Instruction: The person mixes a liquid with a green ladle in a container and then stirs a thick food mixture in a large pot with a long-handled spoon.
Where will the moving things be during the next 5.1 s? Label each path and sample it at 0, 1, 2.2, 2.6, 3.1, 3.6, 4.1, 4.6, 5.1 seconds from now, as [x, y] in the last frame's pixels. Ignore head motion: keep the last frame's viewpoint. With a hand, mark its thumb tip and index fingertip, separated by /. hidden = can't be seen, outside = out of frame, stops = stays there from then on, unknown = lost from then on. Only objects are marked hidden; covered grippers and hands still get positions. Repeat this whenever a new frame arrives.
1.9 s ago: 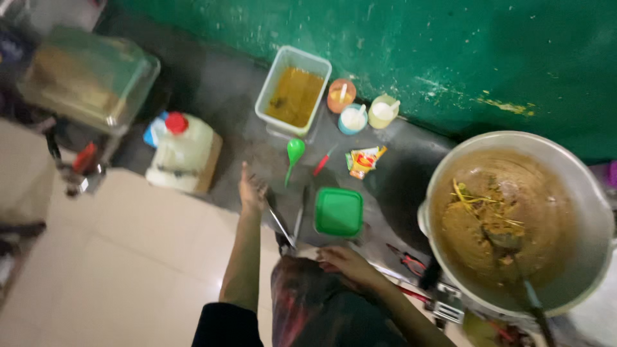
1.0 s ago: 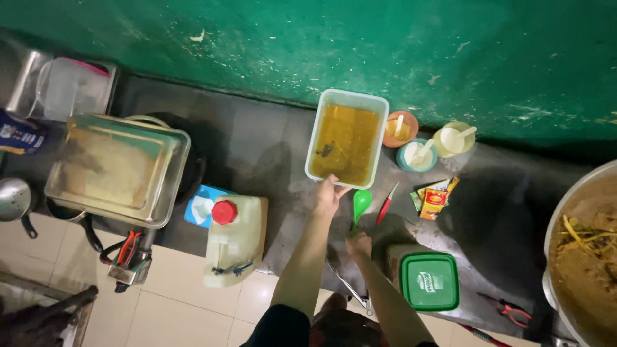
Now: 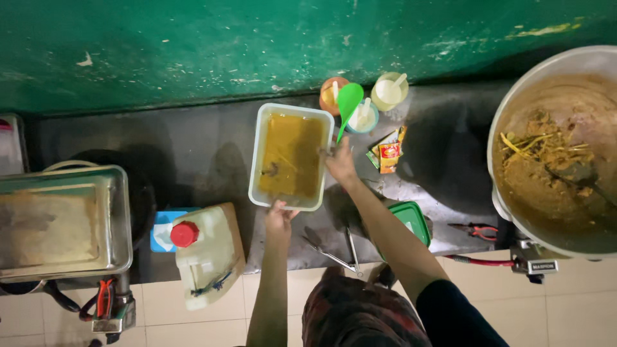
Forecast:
clear plastic tub of yellow broth: [292, 157] [441, 185] [451, 253] [448, 250] [467, 242] [475, 250] [472, 249] stops
green plastic ladle: [347, 106] [529, 142] [519, 198] [541, 205] [567, 204] [558, 218] [527, 265] [464, 245] [479, 262]
left hand: [283, 206]/[284, 208] [393, 193]/[383, 202] [386, 269]/[377, 249] [386, 245]/[395, 234] [393, 227]/[425, 221] [416, 238]/[396, 226] [420, 242]/[409, 235] [414, 243]/[404, 234] [413, 238]/[399, 235]
right hand: [318, 148]/[334, 139] [492, 202]/[503, 195] [494, 244]/[506, 240] [504, 246]/[518, 248] [522, 246]/[537, 248] [542, 244]/[544, 258] [529, 257]/[525, 252] [468, 237]/[462, 237] [486, 245]/[478, 240]

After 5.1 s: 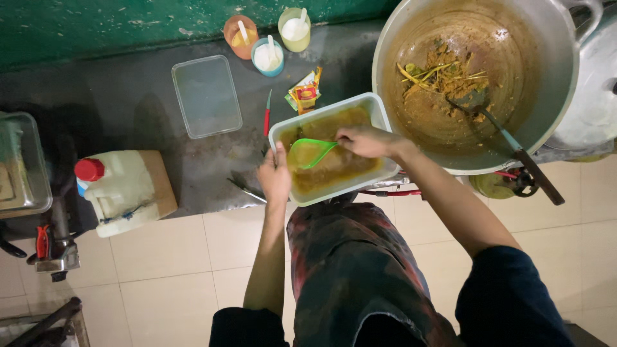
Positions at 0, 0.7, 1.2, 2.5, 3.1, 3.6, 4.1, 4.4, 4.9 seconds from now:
green plastic ladle: [314, 151] [384, 121] [455, 92] [315, 162] [362, 128] [447, 97] [469, 82] [358, 140] [312, 154]
left hand: [281, 145]/[281, 149] [282, 145]/[283, 149] [281, 147]/[284, 154] [279, 141]/[283, 148] [282, 146]/[281, 152] [278, 138]/[280, 141] [281, 136]/[281, 142] [279, 137]/[277, 143] [272, 136]/[277, 145]
right hand: [339, 145]/[339, 145] [420, 121]/[417, 122] [476, 105]/[477, 109] [332, 151]/[333, 145] [397, 122]/[395, 119] [475, 99]/[473, 102] [486, 105]/[495, 104] [386, 144]/[391, 139] [334, 153]/[329, 147]

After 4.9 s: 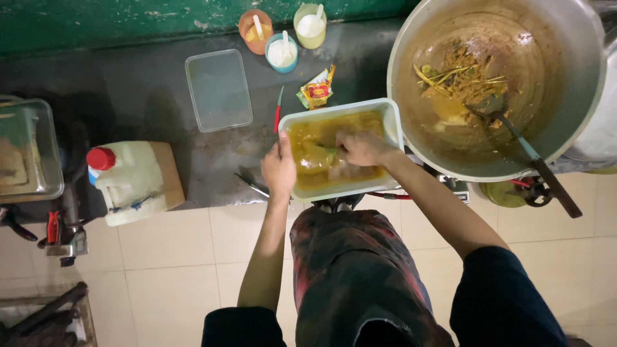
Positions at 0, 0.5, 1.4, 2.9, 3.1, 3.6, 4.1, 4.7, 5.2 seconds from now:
green plastic ladle: [322, 153] [327, 151] [465, 104] [320, 165] [325, 163] [384, 129] [480, 93] [377, 129] [332, 161]
left hand: [283, 134]/[287, 142] [277, 135]/[286, 137] [297, 141]/[289, 142] [285, 140]/[289, 144] stops
right hand: [344, 153]/[340, 146] [359, 149]/[360, 143] [494, 116]/[490, 115] [341, 151]/[341, 152] [351, 151]/[350, 149] [421, 125]/[416, 123] [498, 109]/[497, 113] [415, 130]/[414, 125] [353, 167]/[350, 158]

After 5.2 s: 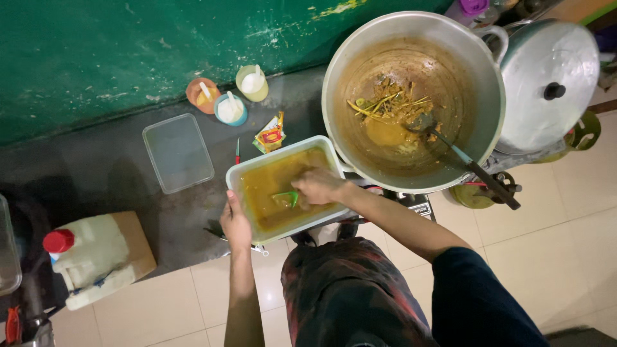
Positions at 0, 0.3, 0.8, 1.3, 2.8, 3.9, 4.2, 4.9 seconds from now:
green plastic ladle: [286, 199] [282, 208] [279, 198] [306, 186] [416, 88] [273, 207] [276, 199] [339, 162]
right hand: [307, 201]/[302, 193] [299, 196]/[297, 197] [298, 187]/[300, 185] [329, 172]/[331, 171] [431, 110]/[440, 111] [291, 192]/[294, 192] [295, 189]/[299, 185] [367, 159]/[367, 159]

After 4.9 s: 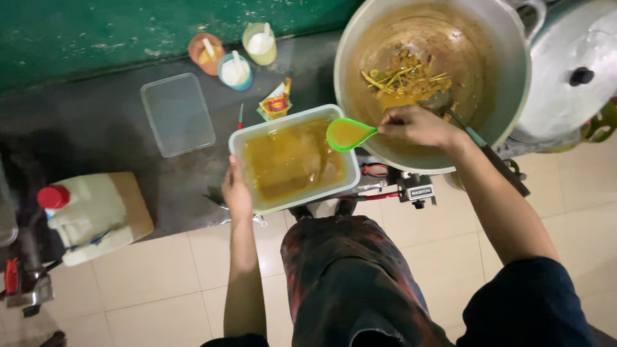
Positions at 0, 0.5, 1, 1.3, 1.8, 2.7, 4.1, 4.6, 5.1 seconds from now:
clear plastic tub of yellow broth: [294, 159] [294, 160] [295, 159] [295, 159] [295, 160] [296, 159] [294, 161] [300, 158] [259, 161]
green plastic ladle: [351, 134] [415, 97] [433, 60] [313, 144] [283, 165] [317, 145] [417, 80] [346, 93] [311, 92]
left hand: [234, 156]/[244, 160] [239, 152]/[246, 159] [238, 154]/[247, 160] [234, 158]/[243, 162] [233, 157]/[242, 163] [232, 157]/[243, 161] [242, 163]/[234, 170] [240, 166]/[244, 174] [178, 162]/[191, 173]
right hand: [381, 132]/[381, 132] [434, 113]/[435, 114] [451, 93]/[455, 92] [349, 140]/[341, 135] [301, 165]/[300, 161] [350, 139]/[350, 140] [426, 105]/[427, 114] [346, 129]/[356, 130] [301, 138]/[307, 129]

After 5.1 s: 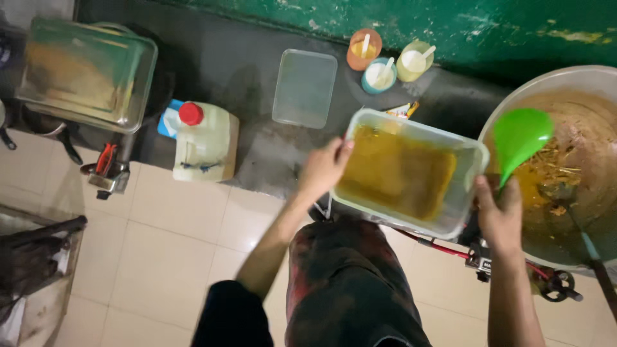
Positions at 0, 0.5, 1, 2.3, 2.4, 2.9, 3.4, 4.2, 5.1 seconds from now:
clear plastic tub of yellow broth: [407, 173] [317, 109] [308, 80] [305, 76] stops
green plastic ladle: [519, 143] [376, 121] [322, 105] [344, 113] [341, 116] stops
long-handled metal spatula: [587, 246] [587, 246] [587, 246] [587, 246] [587, 246] [587, 246] [587, 246] outside outside
dark brown rag: hidden hidden hidden hidden hidden hidden [400, 196] [400, 196] [409, 162]
left hand: [350, 143]/[344, 155] [307, 40]/[297, 52] [321, 31]/[307, 31] [251, 81]/[257, 70] [252, 110]/[257, 101] [345, 247]/[354, 219] [421, 279]/[418, 262] [440, 214]/[427, 213] [475, 180]/[452, 175]
right hand: [478, 177]/[483, 171] [354, 147]/[358, 143] [301, 123]/[312, 117] [340, 133]/[345, 133] [336, 134]/[341, 136] [336, 238]/[331, 234] outside outside outside

